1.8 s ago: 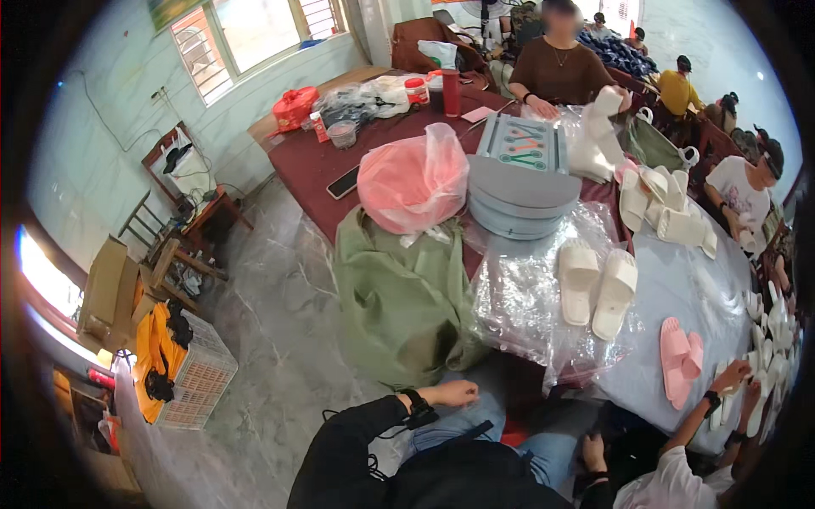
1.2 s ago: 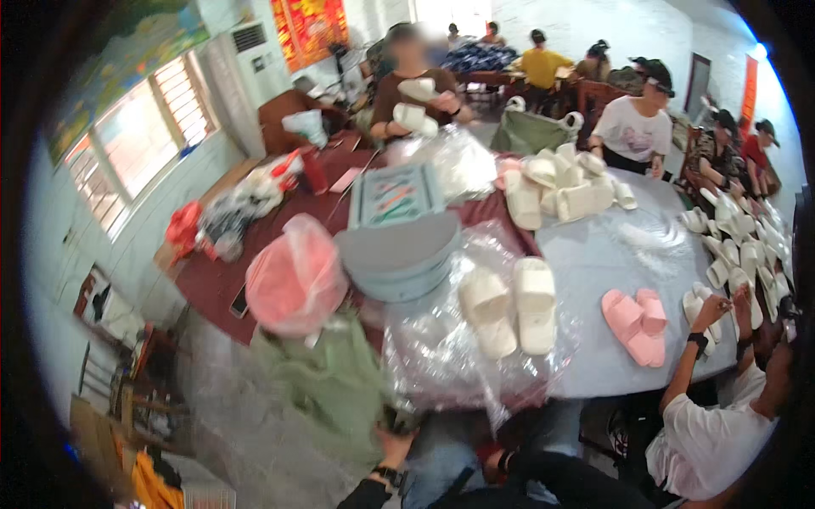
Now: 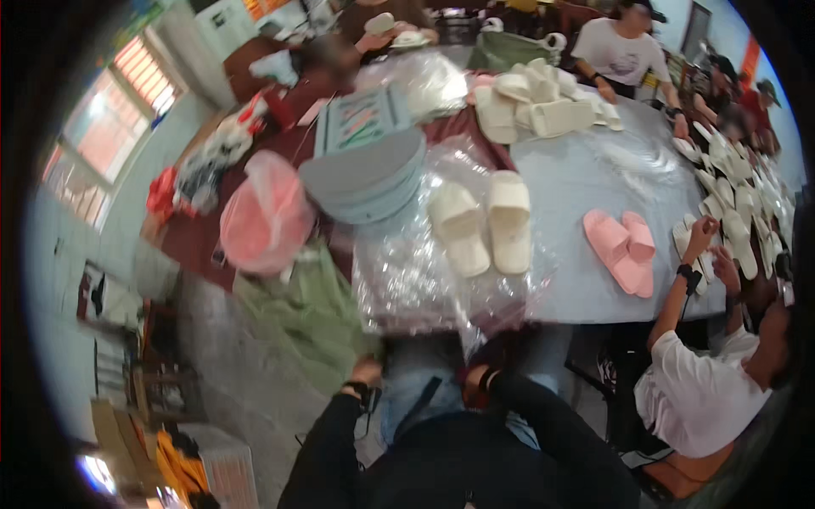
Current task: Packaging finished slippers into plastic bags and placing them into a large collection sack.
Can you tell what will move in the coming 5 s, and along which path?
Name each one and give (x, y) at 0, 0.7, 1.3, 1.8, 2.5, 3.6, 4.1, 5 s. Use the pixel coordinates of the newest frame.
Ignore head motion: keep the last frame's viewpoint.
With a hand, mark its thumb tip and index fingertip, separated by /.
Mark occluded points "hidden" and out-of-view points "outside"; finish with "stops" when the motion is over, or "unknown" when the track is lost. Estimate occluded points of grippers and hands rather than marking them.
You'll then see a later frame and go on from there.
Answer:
pair of white slippers: (484, 225) (484, 225) (484, 225) (484, 225) (484, 225) (484, 225) (483, 224) (486, 256)
left hand: (385, 362)/(380, 361) (336, 325)/(333, 313) (370, 375)/(372, 365) (347, 421)/(360, 432) (354, 413)/(363, 419) (385, 377)/(390, 374) (460, 301)/(452, 276) (461, 303)/(454, 277)
right hand: (465, 389)/(474, 382) (470, 376)/(466, 354) (456, 308)/(457, 281) (423, 323)/(413, 298) (427, 324)/(420, 309) (428, 327)/(422, 307) (464, 253)/(465, 236) (498, 269)/(496, 251)

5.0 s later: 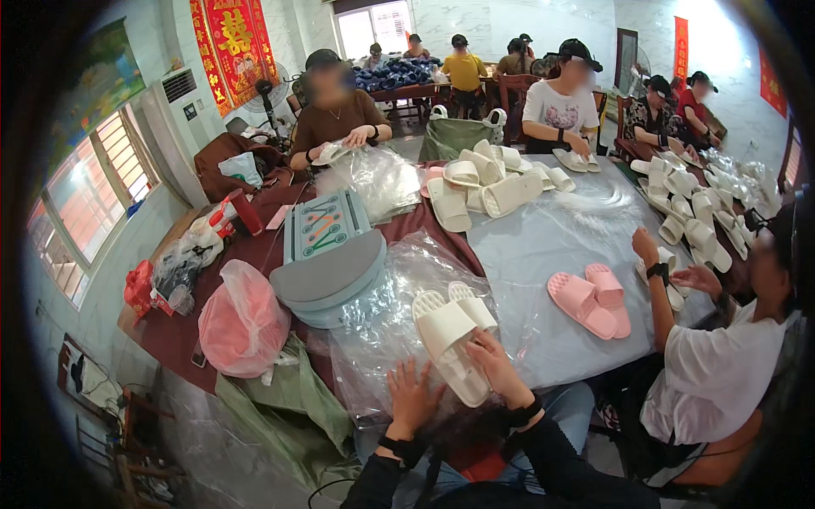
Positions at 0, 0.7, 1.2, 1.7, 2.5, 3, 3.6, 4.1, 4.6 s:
pair of white slippers: (455, 337) (479, 398) (468, 433) (473, 418) (494, 393) (480, 362) (455, 333) (454, 346) (456, 344)
clear plastic bag: (397, 333) (397, 333) (397, 333) (427, 317) (432, 327) (463, 339) (455, 338) (452, 348) (459, 351)
left hand: (440, 386)/(428, 363) (444, 400)/(443, 382) (443, 405)/(445, 384) (427, 386)/(431, 371) (444, 399)/(455, 383) (473, 409)/(479, 384) (436, 386)/(434, 376) (430, 384)/(433, 375) (439, 391)/(435, 376)
right hand: (469, 347)/(464, 331) (515, 417)/(496, 392) (500, 460)/(478, 431) (492, 438)/(488, 420) (491, 413)/(494, 402) (469, 404)/(473, 380) (440, 361)/(444, 343) (449, 402)/(447, 383) (457, 400)/(459, 385)

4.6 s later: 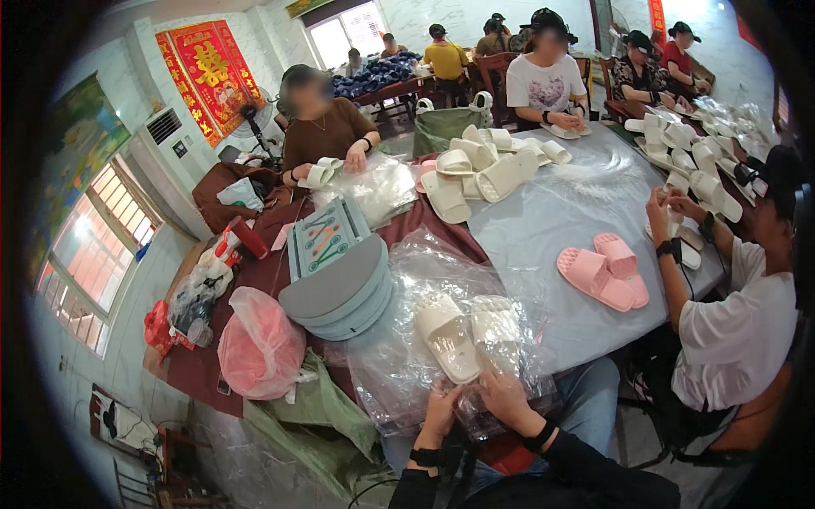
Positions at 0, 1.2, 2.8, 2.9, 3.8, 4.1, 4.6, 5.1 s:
pair of white slippers: (471, 337) (471, 325) (362, 423) (310, 450) hidden hidden hidden hidden
clear plastic bag: (474, 344) (474, 343) (384, 422) (330, 452) hidden hidden hidden hidden
green woven sack: (312, 426) (312, 426) (311, 412) (300, 415) (324, 436) (324, 433) (322, 435) (332, 421)
left hand: (461, 386)/(456, 371) (466, 385)/(460, 377) (336, 457)/(315, 461) (329, 469)/(323, 469) (305, 475)/(306, 462) (297, 470)/(301, 456) (275, 468)/(282, 468) (353, 450)/(325, 425)
right hand: (480, 392)/(481, 378) (505, 375)/(505, 376) (449, 429)/(427, 417) (395, 452)/(385, 430) (405, 477)/(367, 447) (398, 457)/(384, 451) (403, 423)/(397, 420) (438, 433)/(440, 421)

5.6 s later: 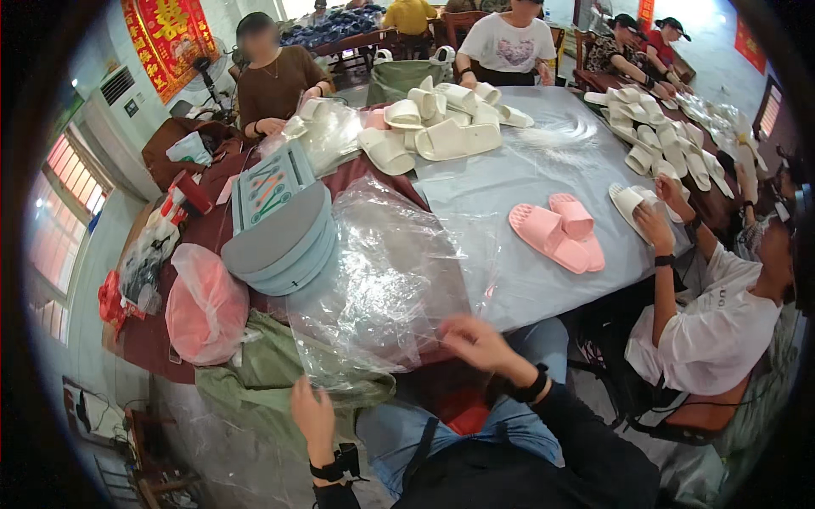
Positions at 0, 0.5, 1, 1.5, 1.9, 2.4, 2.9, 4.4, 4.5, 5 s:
pair of white slippers: (641, 211) (641, 211) (641, 211) (641, 211) (641, 211) (641, 211) (576, 250) (470, 384) (474, 381) (464, 365)
clear plastic bag: (379, 282) (379, 282) (379, 282) (379, 282) (379, 282) (379, 282) (379, 282) (379, 282) (377, 267) (396, 280)
left hand: (326, 393)/(305, 373) (347, 364)/(346, 341) (378, 358)/(378, 335) (422, 348)/(411, 323) (411, 361)/(404, 340) (391, 343)/(388, 330) (394, 343)/(393, 327) (414, 353)/(417, 330) (420, 355)/(424, 332) (444, 371)/(458, 350)
right hand: (450, 342)/(446, 327) (456, 324)/(458, 303) (424, 314)/(417, 296) (412, 304)/(410, 300) (412, 335)/(404, 326) (474, 301)/(484, 282) (558, 247)/(587, 235) (476, 333)/(465, 336) (479, 325)/(468, 328) (477, 344)/(461, 304)

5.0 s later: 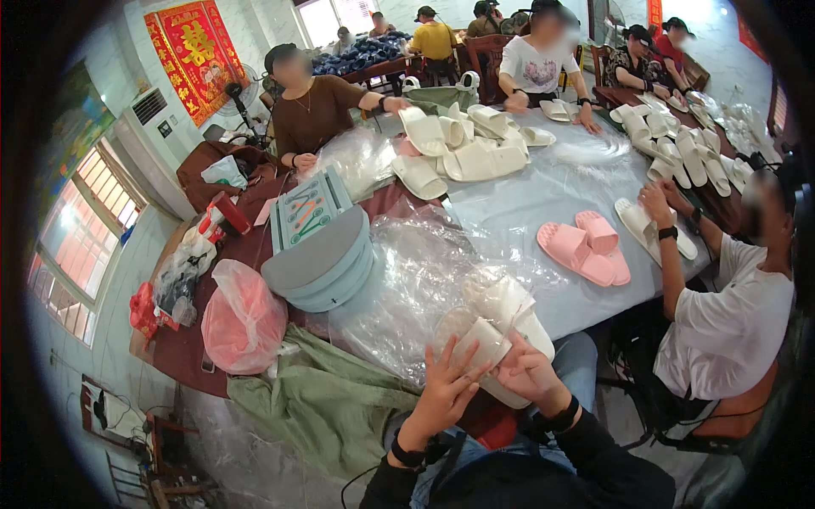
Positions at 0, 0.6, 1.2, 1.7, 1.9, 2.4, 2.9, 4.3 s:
pair of white slippers: (499, 337) (504, 333) (506, 368) (481, 393) (480, 395) (473, 407) (498, 388) (477, 331)
left hand: (476, 383)/(491, 362) (457, 378)/(463, 371) (411, 342)/(398, 337) (396, 352)/(373, 330) (391, 348)/(375, 330) (391, 345)/(378, 336) (427, 353)/(413, 326) (440, 375)/(437, 350)
right hand: (509, 356)/(494, 319) (510, 334)/(503, 318) (537, 354)/(520, 353) (508, 376)/(493, 378) (505, 378)/(491, 379) (495, 389)/(480, 391) (505, 375)/(495, 376) (482, 339)/(488, 312)

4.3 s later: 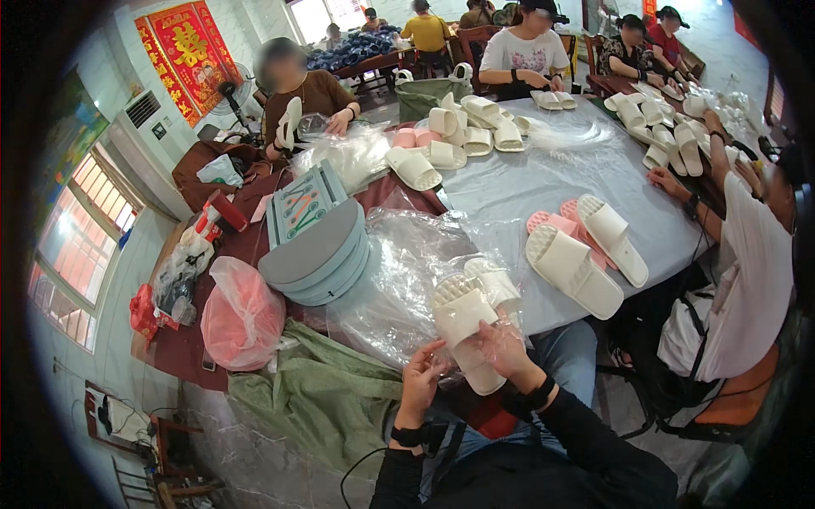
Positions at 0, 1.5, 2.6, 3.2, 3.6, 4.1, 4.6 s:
pair of white slippers: (476, 318) (454, 312) (442, 296) stops
pair of white slippers: (591, 257) (591, 257) (591, 257) (591, 257) (589, 260) (580, 231) (578, 216)
left hand: (441, 363)/(438, 338) (434, 341)/(441, 334) (443, 347)/(445, 339) (434, 345)/(432, 341) stops
right hand: (483, 326)/(487, 299) (473, 349)/(463, 326) (489, 342)/(478, 322) (555, 335)/(558, 302) (582, 306)/(597, 268) (573, 266)/(572, 241) (574, 259)/(579, 230)

